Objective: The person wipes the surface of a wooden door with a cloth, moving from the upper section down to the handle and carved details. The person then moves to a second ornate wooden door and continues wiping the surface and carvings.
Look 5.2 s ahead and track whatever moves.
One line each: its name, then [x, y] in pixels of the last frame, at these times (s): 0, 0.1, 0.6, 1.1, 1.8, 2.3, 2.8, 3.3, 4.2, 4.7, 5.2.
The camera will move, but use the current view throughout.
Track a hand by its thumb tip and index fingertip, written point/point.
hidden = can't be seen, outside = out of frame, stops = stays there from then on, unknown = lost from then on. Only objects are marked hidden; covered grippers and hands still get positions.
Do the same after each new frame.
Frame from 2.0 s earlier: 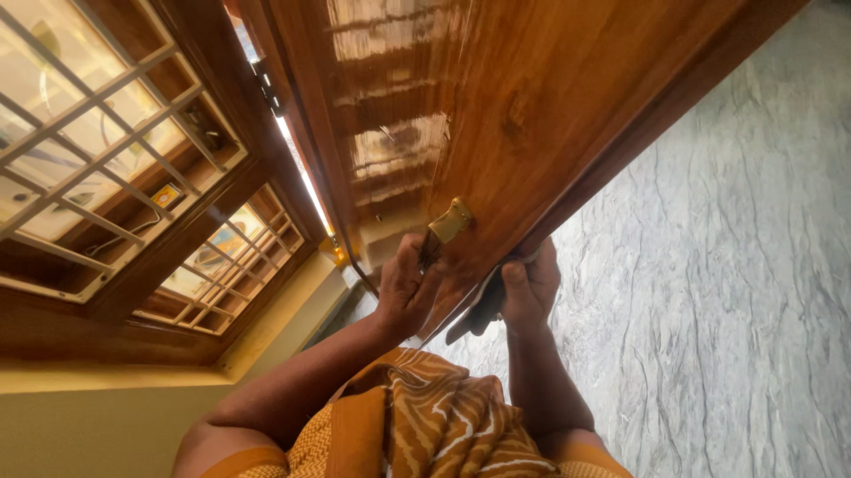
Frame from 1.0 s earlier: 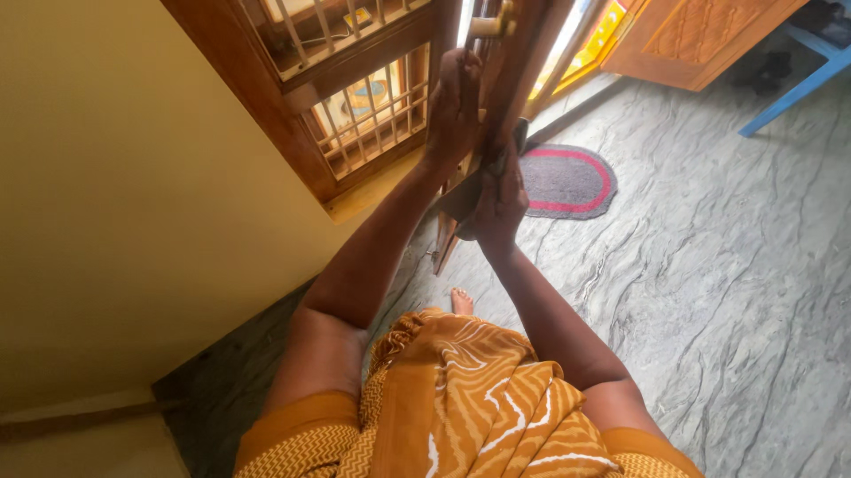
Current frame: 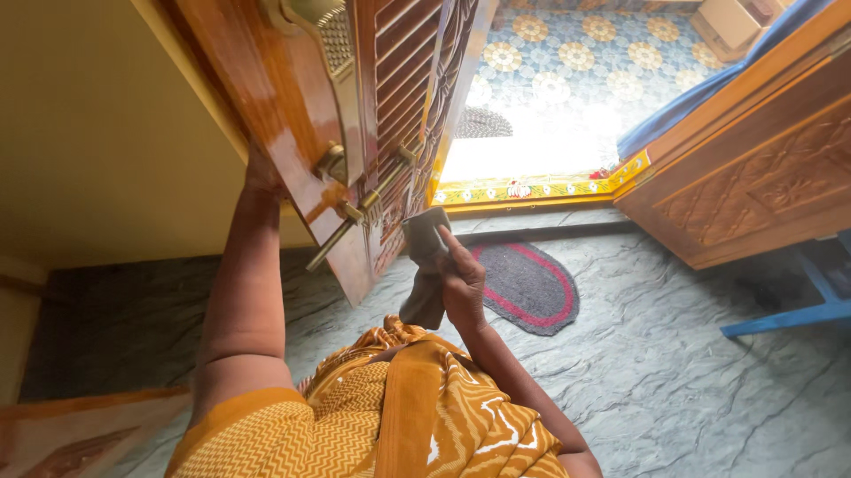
grey cleaning cloth: [425, 263] [447, 256] [473, 152] [365, 91] outside [387, 37] outside outside [375, 16] hidden hidden
carved wooden door with brass handle: [372, 139] [369, 137] [362, 112] [342, 72] [428, 10] stops
left hand: [286, 115]/[289, 99] [282, 113]/[284, 96] [283, 117]/[284, 106] [276, 130]/[277, 122] [230, 190]/[205, 184] [436, 63]/[427, 43] [313, 238]/[282, 251] [282, 244]/[257, 254] [450, 135]/[429, 110] unknown
right hand: [442, 262]/[442, 231] [461, 254]/[464, 220] [488, 151]/[499, 116] [358, 141]/[348, 108] outside [403, 94]/[381, 75] [407, 39]/outside outside [383, 88]/[369, 47] unknown

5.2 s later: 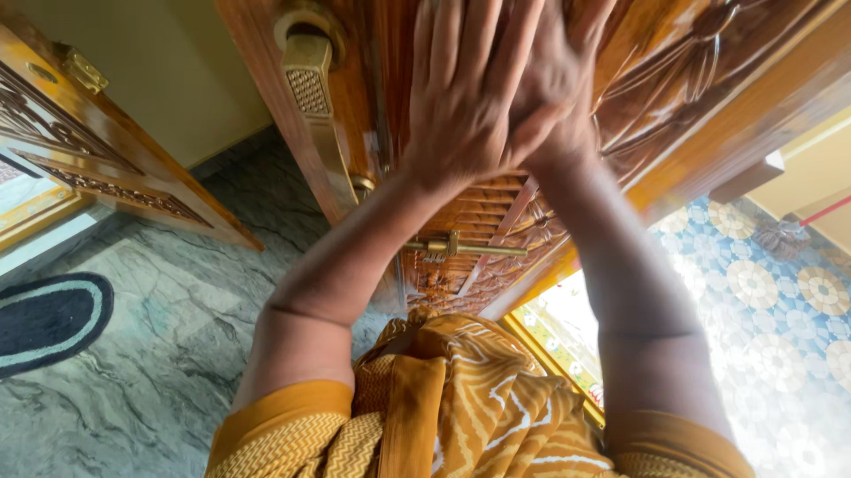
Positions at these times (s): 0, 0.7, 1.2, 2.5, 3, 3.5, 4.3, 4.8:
grey cleaning cloth: hidden [462, 199] [481, 215] [519, 214] [566, 144] [627, 55] [552, 202] [550, 176]
left hand: [551, 116]/[520, 23] [489, 247]/[481, 206] [480, 228]/[467, 196] [452, 174]/[450, 172] unknown
right hand: [472, 63]/outside [440, 231]/[443, 198] [468, 254]/[469, 234] [609, 205]/[604, 197] unknown

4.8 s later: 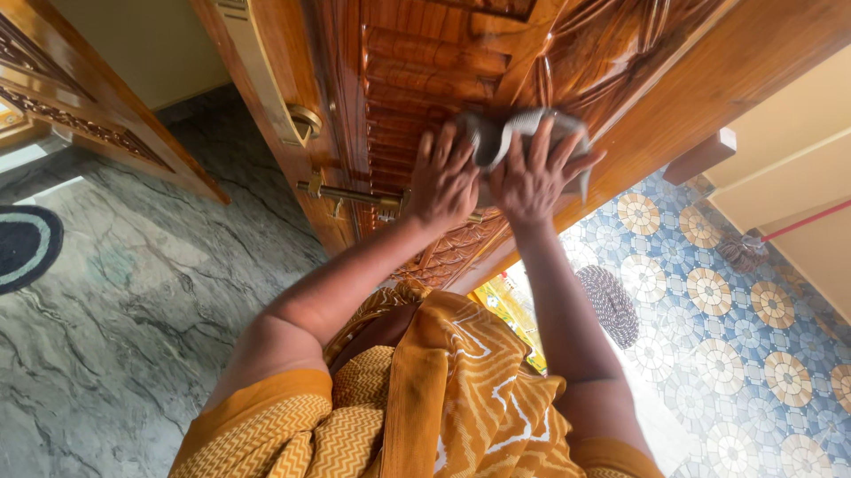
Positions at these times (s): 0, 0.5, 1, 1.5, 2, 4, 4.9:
grey cleaning cloth: [512, 141] [558, 73] outside outside [600, 31] outside [455, 109]

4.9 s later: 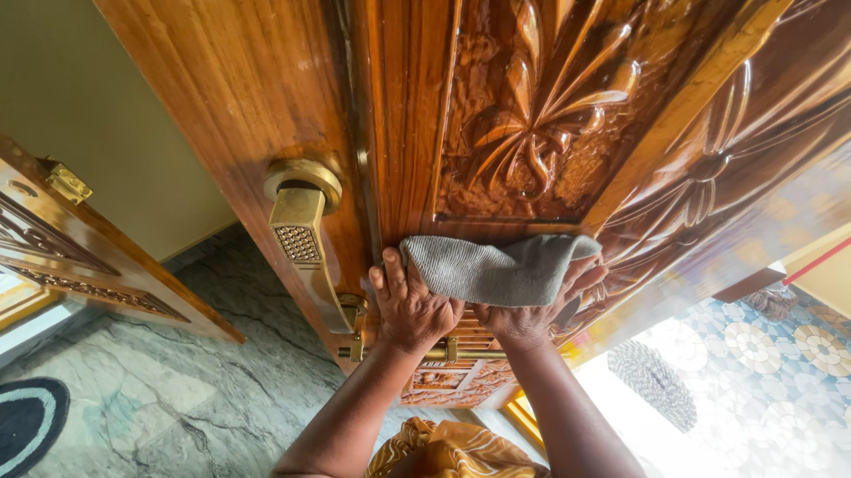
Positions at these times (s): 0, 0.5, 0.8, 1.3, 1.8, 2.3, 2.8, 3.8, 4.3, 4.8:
grey cleaning cloth: [495, 270] [466, 318] [466, 324] [511, 207] [504, 173] [476, 216] [452, 270] [510, 298] [573, 248] [686, 160]
left hand: [459, 282]/[429, 248] [444, 329]/[431, 304] [440, 344]/[428, 328] [480, 177]/[461, 160] [466, 122]/[435, 109] [448, 253]/[414, 204] [432, 288]/[398, 258] [467, 309]/[455, 277] unknown
right hand: [476, 280]/[541, 235] [456, 332]/[474, 302] [461, 339]/[486, 306] [526, 189]/[580, 136] [494, 133]/[567, 57] [448, 240]/[524, 180] [438, 289]/[466, 248] [485, 312]/[558, 282] unknown

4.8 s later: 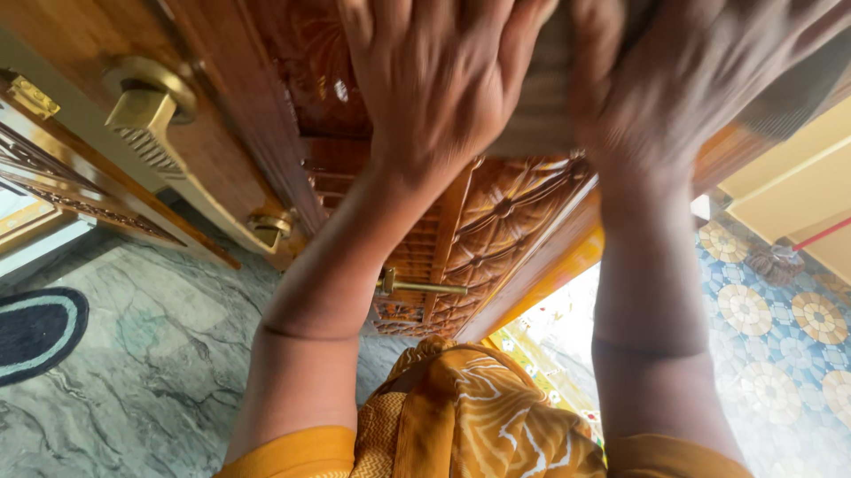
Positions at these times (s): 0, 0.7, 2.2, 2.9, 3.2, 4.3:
grey cleaning cloth: [565, 80] [532, 229] [649, 162] [575, 125] [535, 104] [442, 265]
left hand: [531, 12]/outside [495, 244]/[474, 200] [575, 185]/[589, 141] unknown
right hand: [589, 6]/outside [500, 223]/[550, 184] [594, 178]/[664, 120] unknown

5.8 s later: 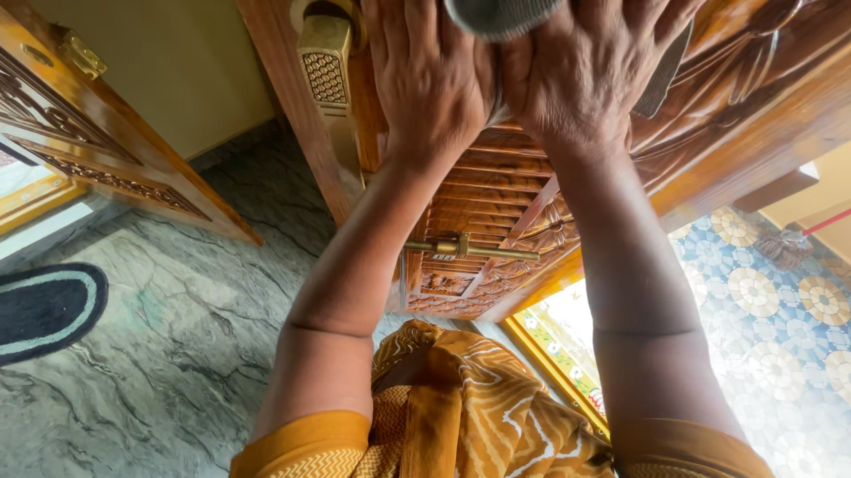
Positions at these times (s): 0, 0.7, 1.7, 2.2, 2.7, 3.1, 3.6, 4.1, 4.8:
grey cleaning cloth: [512, 33] [494, 186] [528, 158] [625, 99] [780, 4] [796, 63] [657, 212] [602, 246] hidden
left hand: [477, 31]/outside [460, 198]/[449, 163] [488, 167]/[473, 127] unknown

